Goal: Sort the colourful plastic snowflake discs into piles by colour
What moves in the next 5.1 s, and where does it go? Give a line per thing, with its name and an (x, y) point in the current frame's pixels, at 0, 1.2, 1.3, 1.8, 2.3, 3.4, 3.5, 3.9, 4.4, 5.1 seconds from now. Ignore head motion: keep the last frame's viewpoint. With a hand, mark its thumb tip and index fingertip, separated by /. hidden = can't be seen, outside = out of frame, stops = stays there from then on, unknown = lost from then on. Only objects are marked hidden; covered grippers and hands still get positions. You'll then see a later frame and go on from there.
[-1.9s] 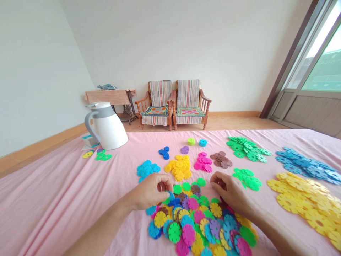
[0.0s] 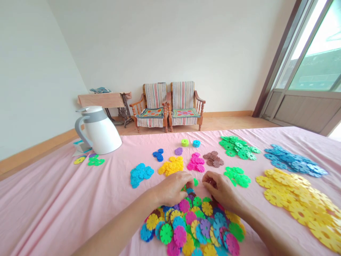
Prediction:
brown snowflake disc: (185, 193) (185, 193) (185, 193) (185, 193) (185, 193) (184, 198) (184, 196) (190, 193) (218, 159) hidden
left hand: (184, 194)/(194, 192) (152, 181)/(156, 183) (156, 187)/(162, 187) (161, 195)/(169, 190) stops
right hand: (206, 184)/(205, 187) (202, 186)/(201, 189) (196, 189)/(194, 193) (172, 199)/(176, 197) (202, 163)/(201, 165) (197, 201)/(197, 198) (196, 197)/(197, 197) (198, 194)/(193, 192) (218, 158)/(217, 160) (193, 199)/(188, 193)

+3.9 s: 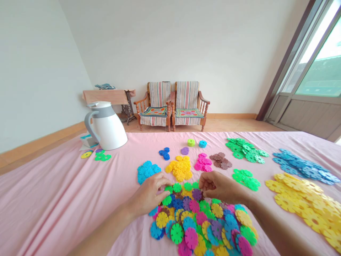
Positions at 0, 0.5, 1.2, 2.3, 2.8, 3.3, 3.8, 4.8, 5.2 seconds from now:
brown snowflake disc: (204, 193) (229, 160) hidden hidden hidden hidden hidden hidden hidden
right hand: (208, 194)/(202, 192) (226, 159)/(225, 161) (202, 199)/(197, 192) (194, 162)/(192, 165) (208, 181)/(206, 181) (241, 169)/(243, 174) (202, 187)/(195, 183) (230, 174)/(229, 178) (204, 196)/(200, 194)

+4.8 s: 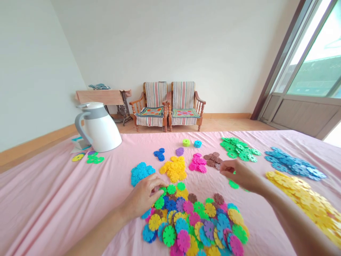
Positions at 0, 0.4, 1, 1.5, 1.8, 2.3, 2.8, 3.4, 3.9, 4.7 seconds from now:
brown snowflake disc: (192, 198) (192, 198) (221, 161) hidden hidden hidden hidden hidden hidden hidden
brown snowflake disc: (218, 198) (218, 198) (218, 198) (218, 198) (218, 198) (221, 162) hidden hidden hidden hidden
green snowflake disc: (181, 186) (181, 186) (181, 186) (181, 186) (181, 186) (181, 186) (181, 186) (197, 178) hidden hidden
right hand: (223, 173)/(222, 177) (197, 197)/(193, 195) (215, 163)/(217, 164) (221, 184)/(221, 184) (223, 203)/(221, 196) (219, 160)/(222, 162) (192, 179)/(185, 179) (197, 180)/(194, 184) (233, 169)/(233, 173) (178, 197)/(168, 194)

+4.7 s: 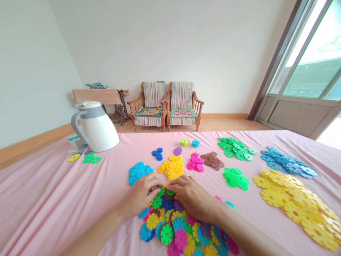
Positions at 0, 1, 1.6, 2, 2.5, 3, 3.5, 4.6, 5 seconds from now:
green snowflake disc: hidden (161, 191) (168, 191) (195, 182) hidden hidden hidden hidden hidden
left hand: (160, 190)/(165, 190) (158, 192)/(165, 189) (165, 190)/(164, 192) (166, 187)/(167, 189) (167, 197)/(174, 191) (166, 196)/(174, 192) (164, 191)/(171, 192) stops
right hand: (176, 196)/(166, 193) (219, 171)/(218, 175) (186, 191)/(183, 191) (200, 181)/(198, 184) (220, 172)/(219, 176) (179, 198)/(170, 195) (180, 201)/(175, 198) (197, 165)/(196, 168) (185, 197)/(183, 190)

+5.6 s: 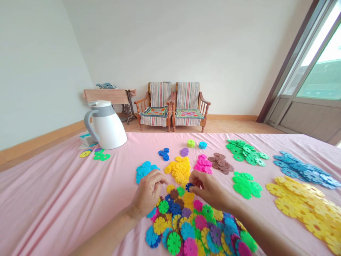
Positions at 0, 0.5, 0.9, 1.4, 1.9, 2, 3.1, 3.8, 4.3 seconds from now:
dark blue snowflake disc: (189, 187) (176, 159) (166, 152) hidden hidden hidden hidden hidden hidden
green snowflake disc: (181, 191) (181, 191) (181, 191) (181, 191) (179, 190) (187, 183) hidden hidden hidden
left hand: (158, 183)/(168, 187) (142, 173)/(149, 174) (143, 175)/(150, 176) (145, 173)/(152, 176) (146, 174)/(152, 176) (145, 174)/(151, 176) (147, 174)/(153, 177) (148, 174)/(153, 177) (192, 242)/(201, 212)
right hand: (194, 189)/(194, 188) (179, 160)/(178, 160) (174, 152)/(171, 151) (186, 195)/(180, 189) (185, 190)/(183, 188) (193, 183)/(193, 183) (219, 216)/(210, 209) (233, 178)/(234, 184) (233, 245)/(218, 196)

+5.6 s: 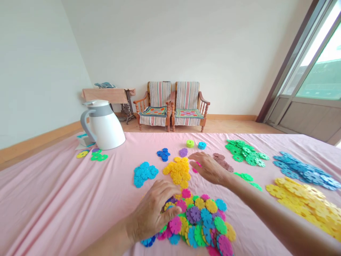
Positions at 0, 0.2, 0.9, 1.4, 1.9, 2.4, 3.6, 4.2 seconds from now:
left hand: (183, 213)/(185, 198) (174, 194)/(178, 196) (168, 186)/(171, 194) (165, 182)/(167, 188) (152, 169)/(157, 173) (154, 170)/(158, 174) (178, 186)/(177, 172) (177, 176)/(180, 168)
right hand: (191, 162)/(189, 163) (187, 153)/(190, 162) (182, 150)/(184, 157) (177, 150)/(178, 158) (164, 158)/(166, 165) (180, 147)/(176, 151) (190, 185)/(186, 173) (186, 176)/(183, 167)

